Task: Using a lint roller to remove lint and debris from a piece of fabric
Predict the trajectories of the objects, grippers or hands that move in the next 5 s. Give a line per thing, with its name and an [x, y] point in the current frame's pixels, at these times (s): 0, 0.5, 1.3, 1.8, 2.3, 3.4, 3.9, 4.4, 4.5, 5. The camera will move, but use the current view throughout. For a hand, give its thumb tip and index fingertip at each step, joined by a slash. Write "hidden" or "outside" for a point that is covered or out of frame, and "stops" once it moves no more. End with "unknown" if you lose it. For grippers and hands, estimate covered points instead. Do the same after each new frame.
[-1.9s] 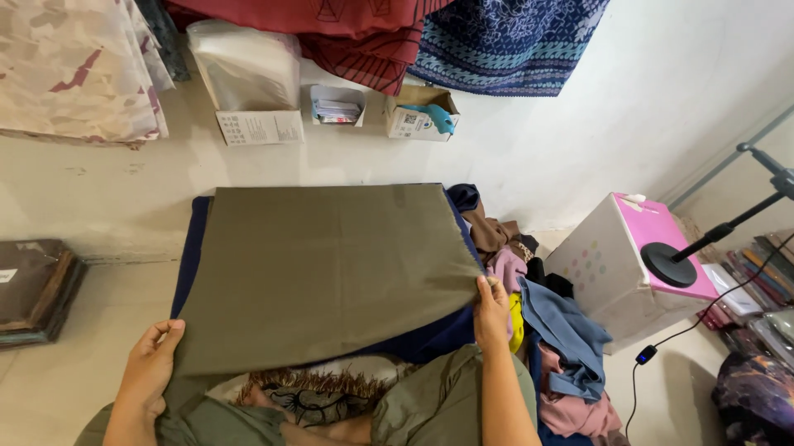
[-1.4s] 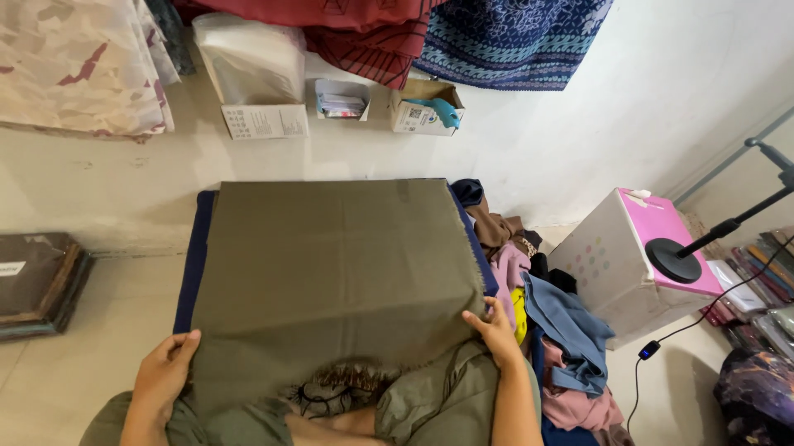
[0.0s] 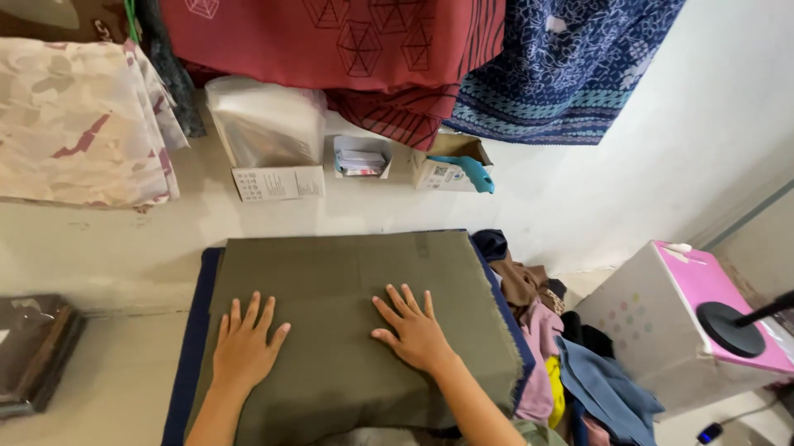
blue lint roller: [469, 168] [469, 168] [360, 330] [248, 291] hidden [404, 352] [369, 258] [447, 354] [434, 310] [431, 277]
left hand: [287, 326]/[270, 298] [289, 324]/[273, 302] [188, 348]/[199, 330] [180, 353]/[194, 335] [270, 344]/[261, 321] [274, 356]/[259, 327] stops
right hand: [375, 332]/[375, 299] [477, 278]/[485, 262] [399, 356]/[401, 322] [267, 319]/[266, 294] unknown

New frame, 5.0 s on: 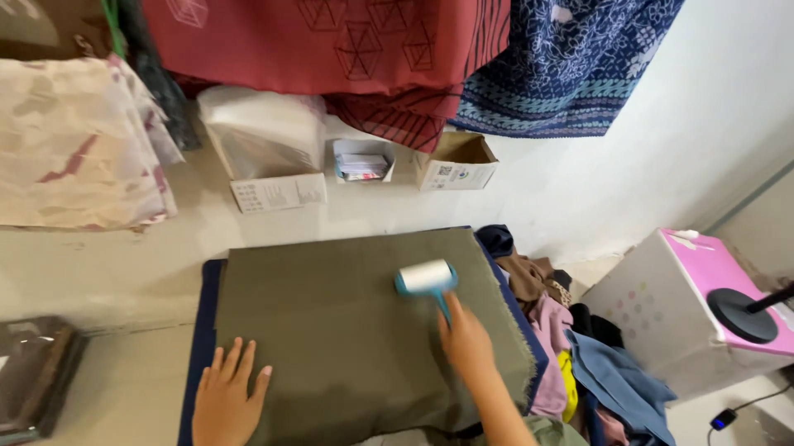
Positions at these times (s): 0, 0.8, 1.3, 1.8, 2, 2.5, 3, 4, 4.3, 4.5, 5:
olive green fabric: [363, 334] [363, 334] [363, 334] [363, 334] [363, 334] [363, 334] [363, 334] [351, 339] [352, 346] [355, 353] [366, 364]
blue lint roller: [428, 281] [442, 238] [517, 383] [292, 401] [304, 392] [544, 361] [485, 182] [467, 161] stops
left hand: [268, 371]/[251, 342] [265, 370]/[248, 343] [267, 374]/[250, 346] [244, 382]/[243, 353] [248, 387]/[248, 359] [248, 386]/[249, 365] [230, 387]/[231, 370] [189, 431]/outside outside outside [186, 435]/outside
right hand: [440, 319]/[445, 295] [450, 262]/[454, 246] [534, 438]/[543, 405] [347, 405]/[324, 385] [354, 390]/[333, 370] [591, 369]/[565, 348] [512, 229]/[514, 194] [526, 369]/[520, 362] [500, 389]/[502, 379] [495, 406]/[493, 399] [527, 373]/[523, 364]

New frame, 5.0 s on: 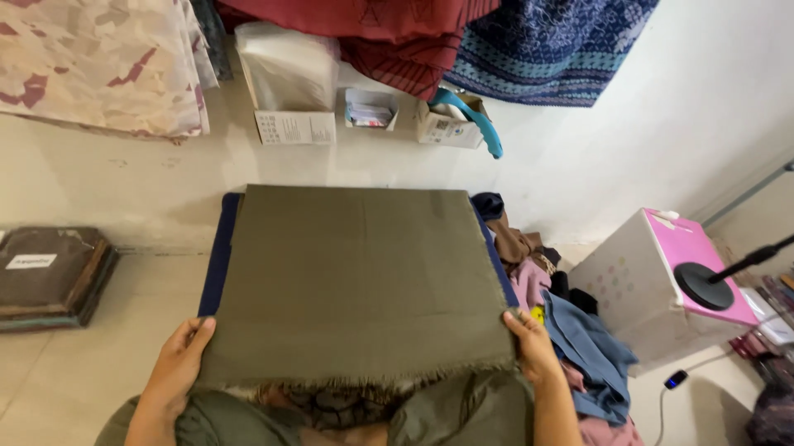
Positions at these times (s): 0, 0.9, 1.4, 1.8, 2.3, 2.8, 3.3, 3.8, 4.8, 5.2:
olive green fabric: [362, 282] [360, 235] stops
blue lint roller: [469, 115] [469, 115] [469, 115] [469, 115] [469, 115] [465, 99] [266, 236] [327, 303] [394, 295] [375, 204]
left hand: [210, 314]/[219, 328] [238, 252]/[230, 261] [266, 262]/[250, 249] [303, 274]/[297, 248] [268, 275]/[256, 250] [251, 264]/[248, 252] [215, 257]/[223, 243] [261, 263]/[255, 242] [284, 278]/[275, 253] [282, 279]/[274, 255]
right hand: [503, 313]/[501, 307] [484, 243]/[494, 234] [436, 257]/[446, 238] [408, 266]/[410, 241] [494, 160]/[497, 181] [477, 146]/[490, 123] [298, 262]/[286, 240] [350, 339]/[347, 309] [407, 340]/[409, 311] [383, 231]/[387, 212]

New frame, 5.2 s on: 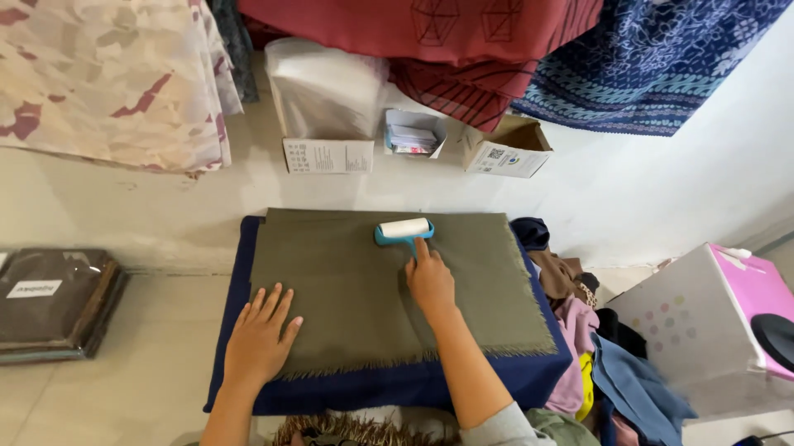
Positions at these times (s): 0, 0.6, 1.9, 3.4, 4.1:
blue lint roller: [406, 234] [481, 316] [496, 226] [464, 341] [569, 236]
left hand: [301, 320]/[291, 290] [299, 319]/[290, 289] [293, 318]/[284, 288] [272, 341]/[276, 319] [247, 355]/[258, 340]
right hand: [413, 263]/[418, 241] [486, 362]/[495, 332] [503, 255]/[508, 235] [502, 346]/[482, 328] [599, 280]/[595, 243]

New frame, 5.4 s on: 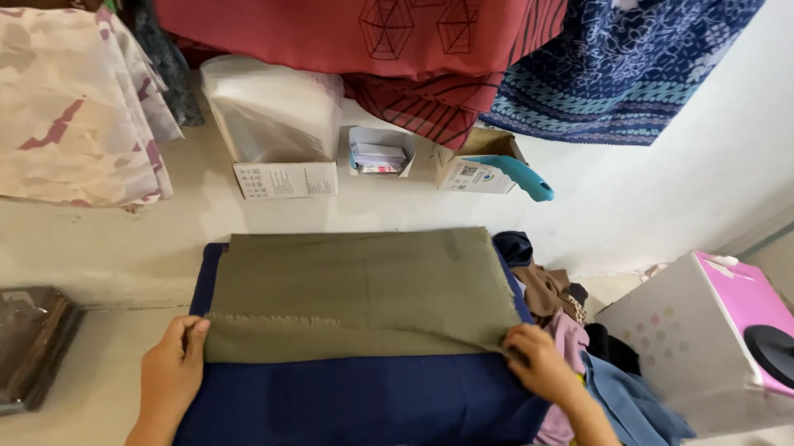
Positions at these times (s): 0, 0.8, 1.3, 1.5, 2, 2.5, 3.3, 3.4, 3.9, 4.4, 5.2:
olive green fabric: [360, 297] [361, 285] [362, 298] [367, 388] outside outside [360, 329] [360, 329] [364, 327] [358, 359] [364, 406]
left hand: [204, 326]/[205, 330] [240, 255]/[222, 258] [190, 270]/[180, 272] [154, 343]/[142, 353] outside outside [237, 258]/[221, 263] [237, 257]/[219, 254] [269, 281]/[265, 255] unknown
right hand: [506, 355]/[501, 346] [478, 253]/[484, 255] [524, 268]/[525, 262] [553, 317]/[550, 308] outside [600, 383]/[597, 380] [477, 251]/[485, 247] [476, 249]/[488, 237] [461, 260]/[469, 241] [541, 369]/[547, 385] [528, 382]/[540, 379]

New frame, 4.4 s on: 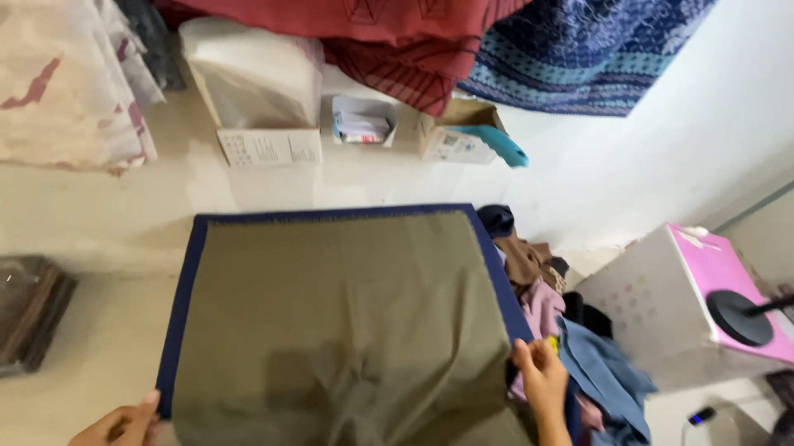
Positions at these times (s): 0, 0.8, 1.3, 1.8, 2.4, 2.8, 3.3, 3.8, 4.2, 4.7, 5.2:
olive green fabric: [345, 334] [349, 378] [345, 327] stops
blue lint roller: [494, 140] [494, 140] [494, 140] [494, 140] [484, 145] [291, 325] [248, 278] [321, 290] [312, 267] [375, 295] [376, 283]
right hand: [520, 343]/[526, 357] [507, 355]/[520, 351] [358, 352]/[356, 317] [504, 241]/[496, 244] [495, 206]/[507, 183] [318, 360]/[313, 328] [271, 309]/[266, 282] [336, 331]/[339, 301] [327, 307]/[330, 279] [386, 335]/[392, 307] [389, 326]/[393, 297]

